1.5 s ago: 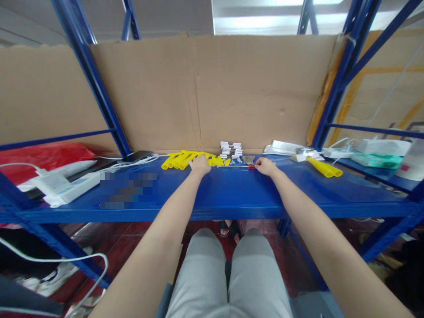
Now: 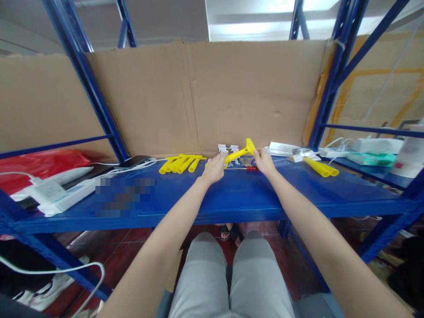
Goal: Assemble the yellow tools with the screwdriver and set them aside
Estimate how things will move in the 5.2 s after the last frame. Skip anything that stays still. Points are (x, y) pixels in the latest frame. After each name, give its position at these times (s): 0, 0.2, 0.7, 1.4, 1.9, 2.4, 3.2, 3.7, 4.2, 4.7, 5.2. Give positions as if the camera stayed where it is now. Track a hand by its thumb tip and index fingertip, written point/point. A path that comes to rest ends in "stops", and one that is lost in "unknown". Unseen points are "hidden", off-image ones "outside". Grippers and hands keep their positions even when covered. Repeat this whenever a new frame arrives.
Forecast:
yellow T-shaped scraper handle: (237, 155) (235, 157) (224, 170) (218, 173) (219, 174) (219, 175) (219, 174) (219, 175) (220, 175) stops
thin metal scraper blade: hidden hidden hidden hidden hidden hidden (242, 149) (233, 161) (236, 165) (241, 170) (239, 168)
left hand: (223, 164)/(228, 155) (223, 168)/(225, 159) (221, 173)/(230, 164) (217, 176)/(227, 168) (217, 177)/(228, 169) (218, 178)/(228, 169) (219, 177)/(228, 168) (220, 177)/(229, 170) (220, 177)/(230, 170) (228, 178)/(235, 172) (229, 174)/(237, 167)
right hand: (255, 150)/(253, 150) (251, 154)/(249, 153) (241, 169)/(236, 169) (246, 162)/(247, 164) (243, 164)/(246, 160) (242, 163)/(248, 161) (245, 148)/(246, 151) (236, 151)/(238, 153) (232, 153)/(236, 158) (230, 160)/(233, 165) (233, 159)/(232, 160)

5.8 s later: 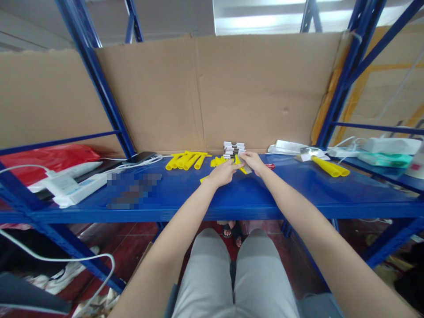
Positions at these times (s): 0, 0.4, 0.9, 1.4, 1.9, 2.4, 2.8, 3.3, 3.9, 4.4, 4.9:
right hand: (237, 153)/(239, 158) (236, 167)/(241, 166) (237, 167)/(243, 168) (237, 164)/(240, 167) (239, 168)/(241, 167) (238, 161)/(240, 163) stops

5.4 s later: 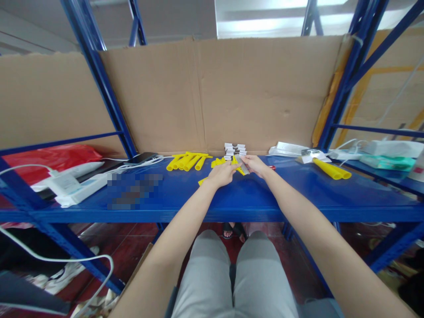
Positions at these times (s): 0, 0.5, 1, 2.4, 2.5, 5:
yellow T-shaped scraper handle: (226, 173) (220, 171) (220, 170) (208, 169) stops
thin metal scraper blade: (242, 165) (234, 161) (234, 160) (218, 153) (216, 152) (217, 149)
left hand: (233, 170)/(240, 163) (227, 167)/(233, 159) (228, 166)/(234, 159) (216, 162)/(218, 153) (214, 161)/(216, 153) (218, 160)/(218, 151)
right hand: (239, 157)/(240, 162) (233, 165)/(239, 168) (234, 164)/(240, 166) stops

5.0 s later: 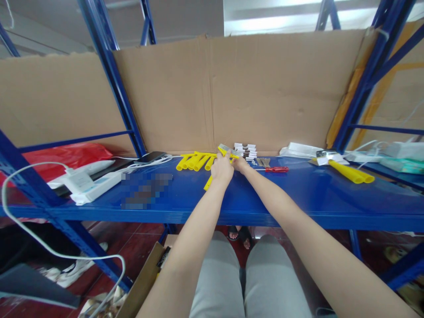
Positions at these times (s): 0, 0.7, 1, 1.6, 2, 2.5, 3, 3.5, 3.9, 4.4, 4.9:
yellow T-shaped scraper handle: (220, 169) (223, 169) (227, 171) (228, 172) stops
thin metal scraper blade: (228, 149) (234, 152) (242, 160) (245, 162) (244, 163) hidden hidden hidden hidden hidden hidden
yellow plastic clamp plate: hidden (243, 143) (255, 140) (259, 146) (250, 161) (248, 162) (246, 160) (243, 161) (244, 163) stops
left hand: (229, 160)/(229, 150) (232, 162)/(235, 152) (235, 167)/(241, 158) (238, 169)/(244, 162) (238, 170)/(245, 164) (237, 169)/(242, 163) (238, 168)/(241, 162) (238, 169)/(238, 162) stops

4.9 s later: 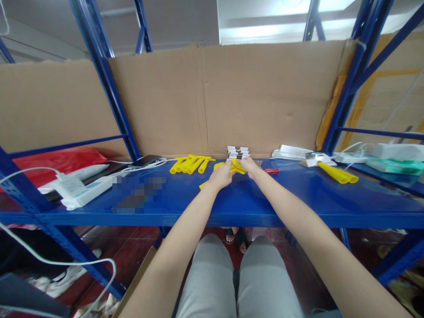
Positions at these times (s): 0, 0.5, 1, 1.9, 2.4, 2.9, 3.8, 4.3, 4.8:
yellow plastic clamp plate: (238, 166) (238, 166) (239, 166) (233, 163) (233, 162) (233, 163) (243, 169) (246, 173) (245, 172)
left hand: (232, 173)/(232, 165) (232, 172)/(236, 164) (232, 172)/(236, 167) (228, 170)/(230, 166) (228, 170)/(230, 166) (227, 170)/(230, 166) (234, 174)/(240, 168) (238, 176)/(244, 172) (236, 175)/(243, 170)
right hand: (235, 162)/(233, 160) (235, 162)/(236, 164) (234, 163)/(234, 163) (233, 170)/(236, 169) (234, 171)/(236, 169) (233, 171)/(237, 169) (237, 161)/(240, 162) stops

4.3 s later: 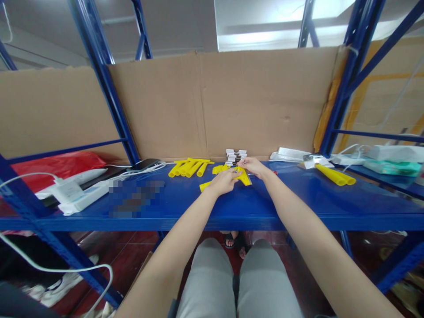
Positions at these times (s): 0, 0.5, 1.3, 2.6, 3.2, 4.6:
yellow T-shaped scraper handle: (227, 180) (226, 181) (213, 179) (215, 179) (219, 179) (226, 181)
yellow plastic clamp plate: (244, 176) (244, 175) (225, 166) (228, 167) (235, 171) (244, 178)
left hand: (236, 179)/(243, 175) (235, 178)/(241, 173) (220, 172)/(222, 166) (223, 174)/(225, 170) (229, 176)/(233, 172) (235, 180)/(242, 174)

